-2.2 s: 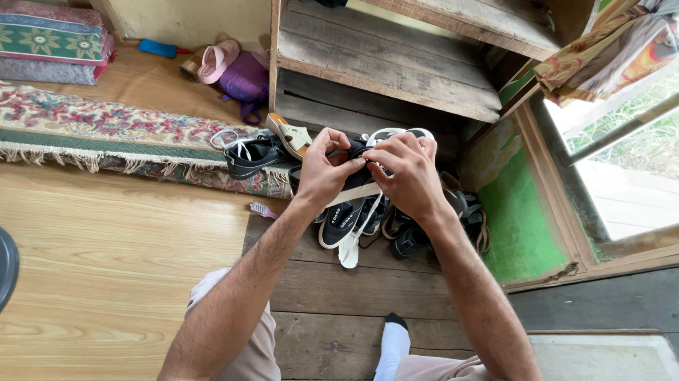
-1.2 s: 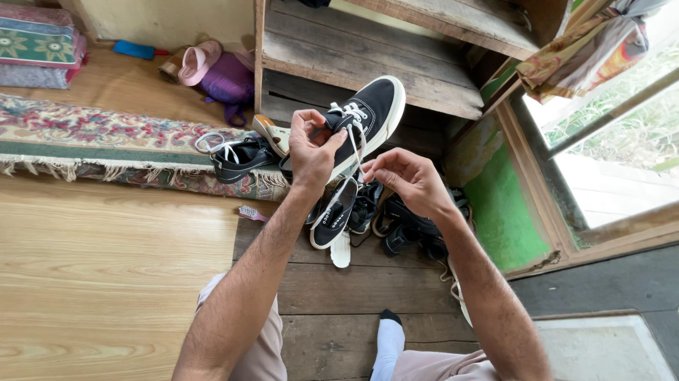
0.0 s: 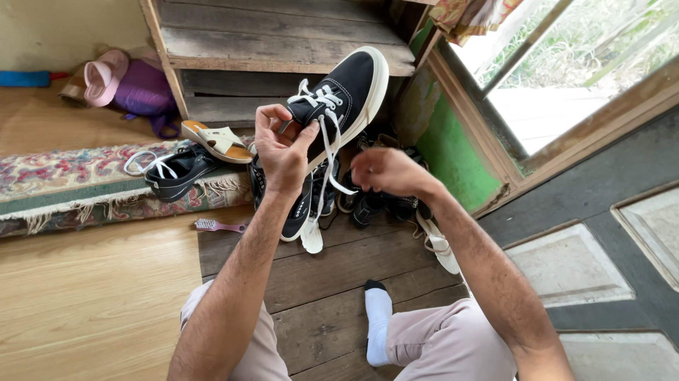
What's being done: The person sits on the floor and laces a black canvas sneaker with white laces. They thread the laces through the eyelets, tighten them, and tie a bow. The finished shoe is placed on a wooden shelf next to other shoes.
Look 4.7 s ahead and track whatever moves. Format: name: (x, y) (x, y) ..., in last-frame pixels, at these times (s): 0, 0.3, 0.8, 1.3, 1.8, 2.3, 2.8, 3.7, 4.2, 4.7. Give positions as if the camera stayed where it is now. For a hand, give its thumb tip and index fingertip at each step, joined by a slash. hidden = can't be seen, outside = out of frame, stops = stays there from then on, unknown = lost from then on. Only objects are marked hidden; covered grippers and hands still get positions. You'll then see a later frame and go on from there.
black canvas sneaker with white sole: (327, 108) (354, 124) (411, 126) (426, 126) (441, 120) (431, 129) (422, 131) stops
white shoelace: (329, 127) (353, 129) (406, 134) (417, 137) (424, 143) (412, 142) (406, 143) (405, 148) stops
left hand: (313, 124)/(288, 114) (338, 138)/(316, 124) (388, 154)/(367, 154) (406, 163)/(399, 165) (375, 205)/(367, 205) (407, 129)/(395, 126) (406, 129)/(398, 125) (402, 146)/(397, 133) (401, 141)/(393, 133) (393, 135)/(392, 132)
right hand: (359, 183)/(353, 168) (388, 129)/(377, 123) (441, 141)/(439, 131) (454, 143)/(451, 133) (474, 141)/(470, 130) (453, 147)/(453, 137) (444, 150)/(445, 138) stops

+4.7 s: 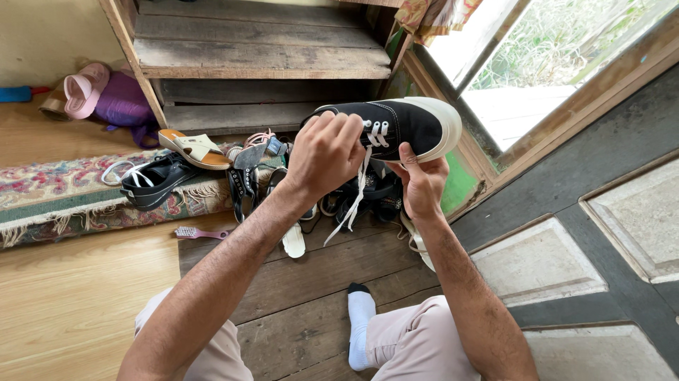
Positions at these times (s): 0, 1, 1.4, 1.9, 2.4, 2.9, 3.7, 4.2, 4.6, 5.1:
black canvas sneaker with white sole: (382, 129) (386, 119) (386, 119) (383, 126) (376, 129) (376, 128) (364, 127) (364, 128) (364, 127) (364, 135)
white shoelace: (368, 150) (373, 145) (371, 145) (369, 148) (363, 150) (366, 151) (356, 151) (354, 152) (356, 150) (356, 157)
left hand: (354, 137)/(352, 134) (367, 163)/(361, 168) (355, 170)/(347, 176) (356, 133)/(349, 131) (358, 150)/(354, 145) (338, 137)/(329, 144) (343, 147)/(362, 157) (344, 155)/(345, 153) (350, 160)/(345, 159) (330, 125)/(340, 131)
right hand: (405, 146)/(409, 134) (419, 137)/(419, 126) (419, 137)/(420, 126) (412, 142)/(408, 131) (402, 146)/(400, 134) (407, 143)/(404, 131) (397, 143)/(393, 132) stops

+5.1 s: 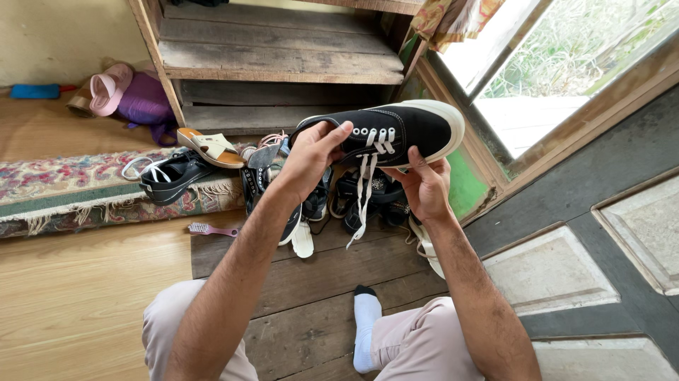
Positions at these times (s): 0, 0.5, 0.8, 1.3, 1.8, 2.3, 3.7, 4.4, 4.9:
black canvas sneaker with white sole: (379, 137) (358, 143) (326, 137) (248, 129) (199, 109) (197, 114) (199, 171) (208, 172) (182, 130)
white shoelace: (370, 158) (356, 162) (325, 159) (257, 151) (218, 132) (218, 127) (227, 115) (226, 146) (217, 126)
left hand: (347, 126)/(356, 132) (335, 138)/(346, 143) (300, 132)/(312, 135) (244, 142)/(241, 131) (200, 123)/(195, 112) (219, 135)/(197, 114) (201, 150)/(194, 159) (209, 153)/(210, 160) (223, 141)/(190, 125)
right hand: (413, 148)/(405, 135) (395, 147)/(383, 139) (365, 138)/(353, 132) (284, 132)/(272, 148) (219, 140)/(222, 149) (233, 131)/(238, 140) (295, 68)/(292, 88) (261, 92)/(252, 104) (230, 122)/(229, 129)

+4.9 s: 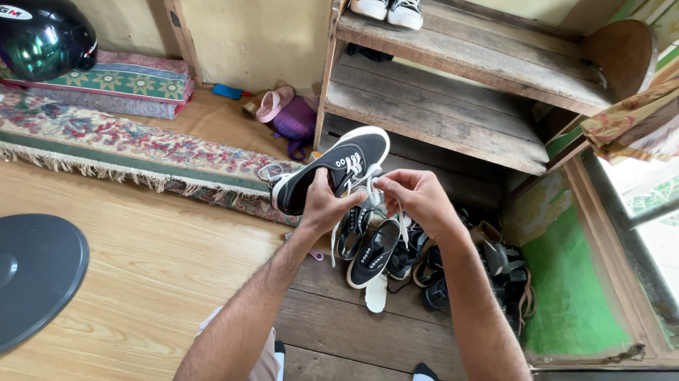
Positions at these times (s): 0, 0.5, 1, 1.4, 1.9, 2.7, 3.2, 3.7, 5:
black canvas sneaker with white sole: (334, 171) (340, 167) (341, 170) (322, 171) (342, 165) (367, 171) (369, 177) (357, 202) (373, 188)
white shoelace: (366, 180) (358, 180) (356, 181) (339, 173) (359, 184) (378, 192) (379, 193) (373, 199) (380, 182)
left hand: (363, 193)/(341, 169) (364, 187)/(344, 172) (349, 181)/(338, 175) (334, 175)/(324, 169) (340, 181)/(340, 162) (353, 178)/(338, 181) (352, 184)/(355, 162) (346, 178)/(345, 174) (364, 183)/(364, 172)
right hand: (380, 181)/(374, 186) (362, 183)/(359, 190) (376, 175)/(371, 177) (403, 159)/(384, 158) (402, 163)/(395, 161) (420, 161)/(409, 157) (418, 162)/(409, 159) (406, 167)/(401, 161) (377, 185)/(378, 181)

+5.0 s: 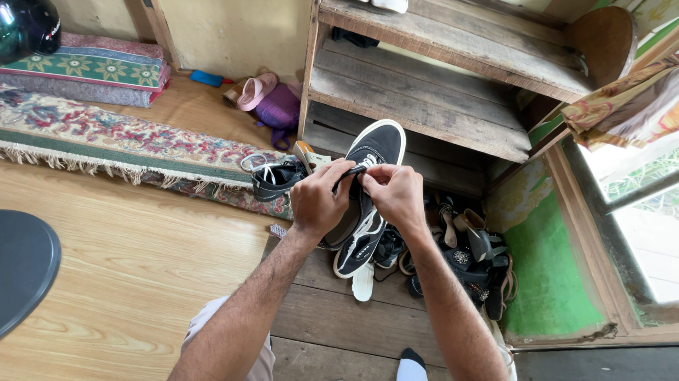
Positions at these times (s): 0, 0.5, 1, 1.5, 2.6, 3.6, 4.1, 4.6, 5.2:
black canvas sneaker with white sole: (359, 178) (359, 176) (358, 177) (357, 199) (390, 266) (377, 196) stops
white shoelace: (366, 171) (369, 167) (368, 175) (366, 204) (401, 241) (380, 195) (377, 191) (380, 192) (367, 183)
left hand: (350, 173)/(349, 162) (348, 173)/(351, 160) (348, 173)/(353, 160) (354, 184)/(359, 175) (389, 246)/(408, 239) (357, 193)/(359, 149) (326, 165)/(317, 146) (361, 177)/(355, 180) (288, 144)/(289, 154)
right hand: (363, 175)/(364, 171) (364, 170)/(365, 166) (365, 169)/(375, 161) (367, 175)/(365, 174) (409, 144)/(402, 150) (420, 153)/(423, 138) (420, 150)/(426, 133) (419, 149)/(425, 132) (422, 144)/(427, 129)

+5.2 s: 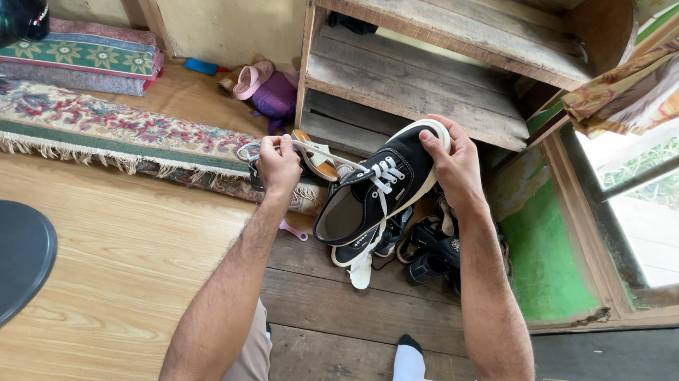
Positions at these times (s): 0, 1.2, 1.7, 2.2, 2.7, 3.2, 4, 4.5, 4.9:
black canvas sneaker with white sole: (379, 183) (382, 167) (387, 163) (372, 156) (363, 145) (373, 151) (387, 200) (391, 203) (393, 199)
white shoelace: (366, 174) (379, 162) (383, 165) (373, 159) (365, 158) (376, 171) (401, 203) (402, 196) (406, 198)
left hand: (287, 134)/(288, 143) (359, 160)/(343, 180) (358, 155)/(370, 158) (339, 144)/(361, 144) (335, 139)/(355, 140) (350, 143)/(367, 147) (373, 163)/(397, 178) (384, 176)/(400, 184) (384, 181)/(398, 183)
right hand: (422, 133)/(427, 119) (433, 124)/(441, 111) (435, 127)/(446, 110) (399, 150)/(399, 156) (368, 180)/(368, 185) (373, 197)/(377, 200) (384, 183)/(388, 172) (396, 167)/(397, 169) (396, 174)/(399, 151)

